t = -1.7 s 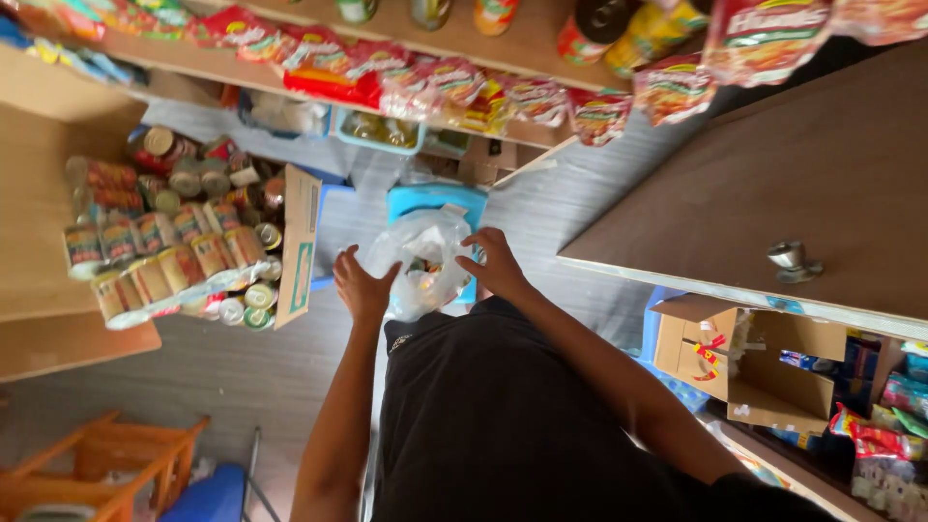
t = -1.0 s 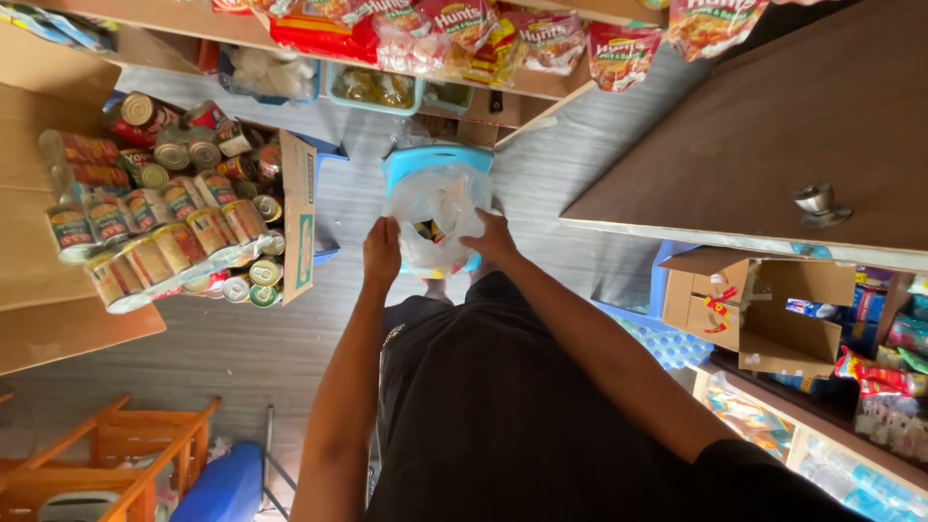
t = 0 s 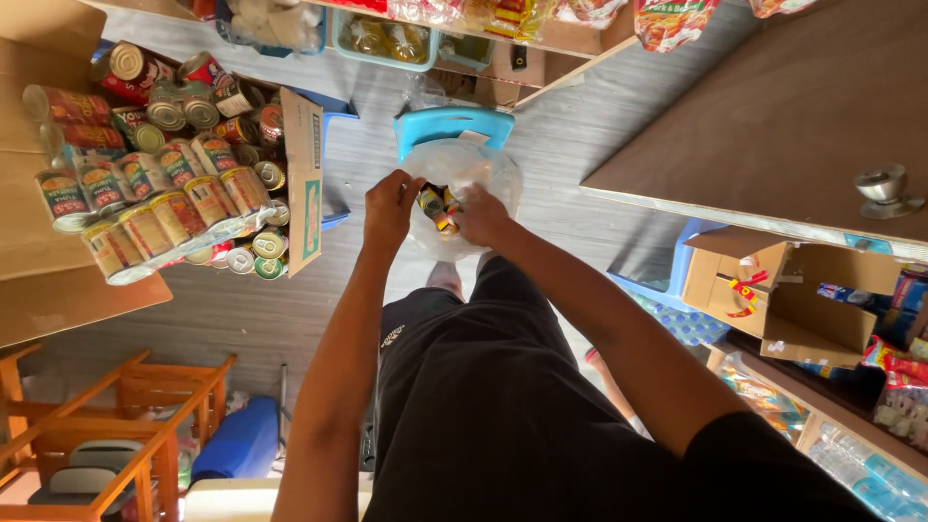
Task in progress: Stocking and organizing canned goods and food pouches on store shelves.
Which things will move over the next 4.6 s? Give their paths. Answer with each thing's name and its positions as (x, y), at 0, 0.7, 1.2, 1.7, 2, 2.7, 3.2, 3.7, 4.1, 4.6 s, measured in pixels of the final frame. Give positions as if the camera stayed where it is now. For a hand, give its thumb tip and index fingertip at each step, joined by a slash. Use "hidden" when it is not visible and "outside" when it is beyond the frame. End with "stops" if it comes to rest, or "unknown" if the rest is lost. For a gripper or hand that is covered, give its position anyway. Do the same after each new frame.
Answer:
clear plastic bag of cans: (461, 197) (463, 202) (442, 212) (471, 218) (472, 228) (459, 208) (442, 198) (448, 210) (432, 222) (442, 220)
left hand: (422, 182)/(411, 190) (442, 219)/(395, 192) (417, 219)/(428, 228) (468, 234)/(441, 193) (444, 231)/(443, 227) (435, 198)/(412, 185) (435, 216)/(413, 203) (427, 205)/(421, 194) (393, 217)/(403, 206) (417, 232)/(425, 219)
right hand: (458, 225)/(451, 221) (485, 244)/(489, 233) (464, 217)/(468, 172) (483, 189)/(487, 195) (484, 224)/(492, 208) (472, 186)/(467, 183) (460, 149)/(449, 150) (464, 166)/(452, 166) (449, 248)/(445, 241) (452, 221)/(451, 191)

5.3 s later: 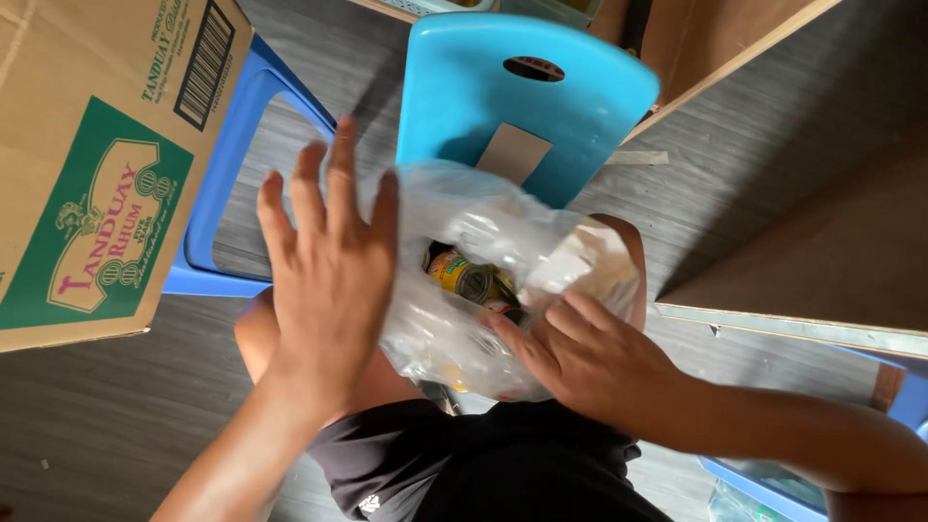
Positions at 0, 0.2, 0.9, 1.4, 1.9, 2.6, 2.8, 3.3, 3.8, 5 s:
clear plastic bag of cans: (493, 283) (486, 263) (518, 273) (514, 278) (509, 266) (457, 274) hidden (365, 238) (380, 203) hidden
left hand: (386, 226)/(403, 187) (507, 385)/(540, 366) (455, 395)/(456, 383) (480, 413)/(440, 344) (389, 356)/(399, 286) (414, 365)/(411, 293) (400, 328)/(406, 290) (392, 290)/(409, 247) (410, 327)/(412, 308) unknown
right hand: (535, 382)/(504, 326) (570, 382)/(567, 371) (567, 365)/(545, 369) (568, 335)/(559, 339) (546, 387)/(521, 341) (494, 342)/(469, 301) (483, 312)/(464, 249) (491, 325)/(460, 283) (477, 324)/(455, 278) unknown

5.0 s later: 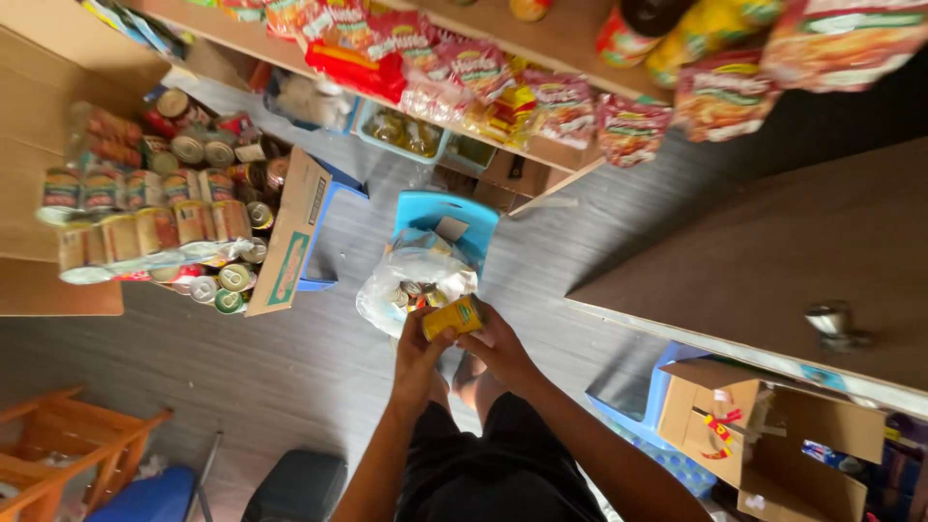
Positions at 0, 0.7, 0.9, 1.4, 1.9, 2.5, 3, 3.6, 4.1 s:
yellow can with green logo: (452, 318) (533, 308) (539, 276) (553, 236) (610, 284) (623, 326) (609, 260) (551, 264) (527, 270)
left hand: (449, 332)/(438, 309) (545, 322)/(520, 241) (545, 280)/(537, 206) (563, 243)/(565, 168) (641, 110)/(663, 45) (636, 86)/outside (494, 12)/outside outside outside
right hand: (460, 339)/(464, 298) (559, 297)/(536, 260) (575, 293)/(558, 246) (573, 292)/(588, 236) (570, 326)/(606, 264) (588, 365)/(622, 302) (572, 298)/(609, 242) (517, 310)/(553, 241) (497, 316)/(530, 248)

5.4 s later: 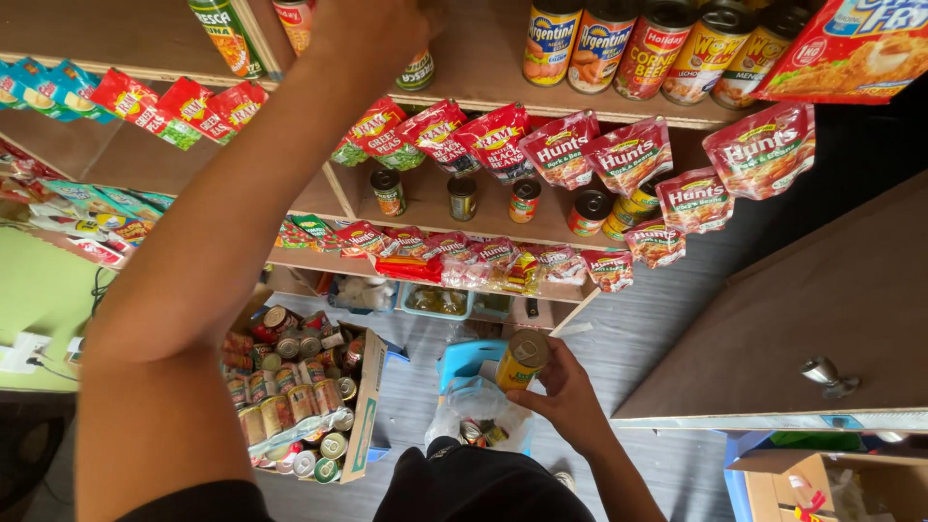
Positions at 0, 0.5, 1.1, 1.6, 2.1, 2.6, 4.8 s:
yellow can with green logo: (522, 361) (521, 356) (515, 360) (509, 358) (500, 358) (514, 362) (509, 339)
green Fresca tuna can: (413, 65) (473, 14) (421, 26) (419, 32) (399, 30) (405, 40) (405, 40)
left hand: (421, 23)/(430, 14) (464, 48)/outside (449, 67)/outside (440, 73)/(419, 18) (419, 61)/outside (262, 9)/outside unknown
right hand: (511, 396)/(526, 337) (509, 390)/(521, 334) (503, 396)/(515, 336) (498, 396)/(508, 333) (490, 397)/(502, 330) (502, 399)/(515, 339) (499, 375)/(516, 315)

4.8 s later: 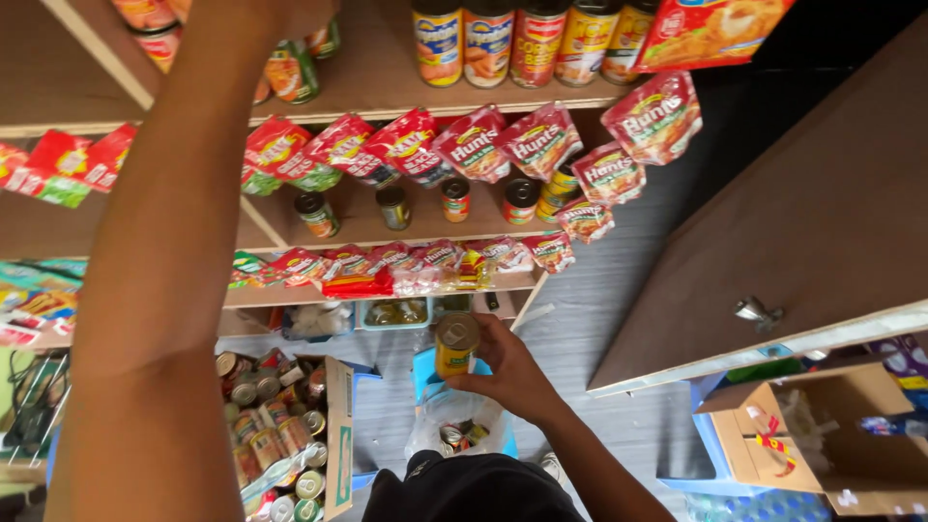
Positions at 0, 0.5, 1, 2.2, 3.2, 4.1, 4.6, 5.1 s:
yellow can with green logo: (455, 347) (453, 335) (461, 307) (508, 253) (483, 204) (491, 199) (488, 198) (513, 223)
small slim orange can: (455, 200) (455, 200) (455, 200) (468, 192) (448, 230) (454, 194) stops
right hand: (451, 385)/(459, 321) (448, 377)/(453, 312) (453, 346)/(464, 291) (493, 271)/(517, 244) (476, 225)/(498, 197) (511, 289)/(522, 267) (516, 301)/(525, 280) (520, 288)/(531, 268)

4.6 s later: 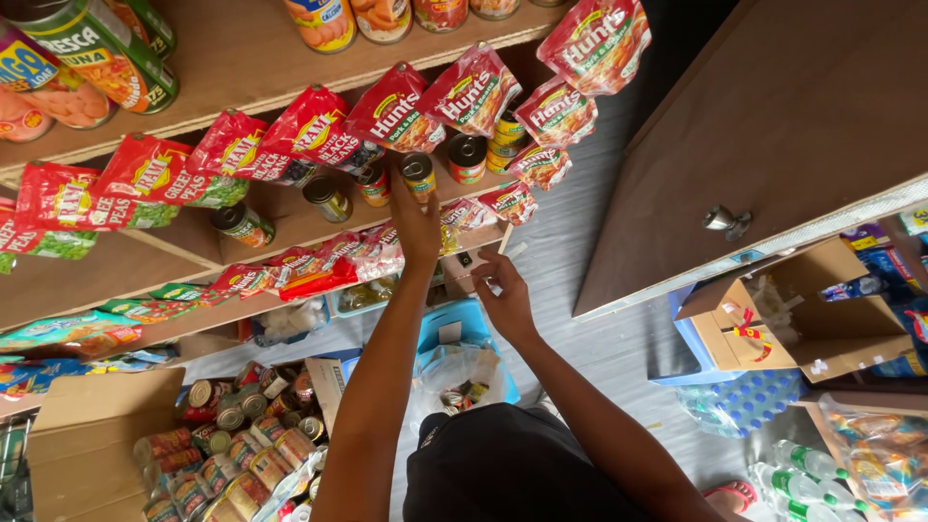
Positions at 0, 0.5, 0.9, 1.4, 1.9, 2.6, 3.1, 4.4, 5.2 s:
yellow can with green logo: (418, 177) (451, 199) (496, 216) (492, 199) (477, 196) (510, 225) (489, 235) (484, 237) (396, 187)
small slim orange can: (374, 184) (374, 184) (374, 184) (374, 184) (374, 184) (374, 184) (369, 190) (439, 173) (430, 176)
wide red-orange can with dark lid: (467, 158) (467, 158) (467, 158) (460, 161) (441, 163) (452, 159) (442, 178) stops
left hand: (437, 190)/(397, 164) (467, 217)/(447, 198) (466, 211)/(447, 164) (475, 177)/(447, 133) (458, 185)/(426, 140) (472, 182)/(433, 143) (402, 199)/(347, 185) (452, 188)/(420, 159) (419, 198)/(383, 172)
right hand: (477, 279)/(481, 255) (477, 266)/(483, 243) (477, 238)/(501, 205) (470, 217)/(495, 192) (457, 216)/(479, 193) (488, 245)/(509, 222) (471, 256)/(489, 232) (467, 258)/(485, 225) (454, 278)/(462, 236)

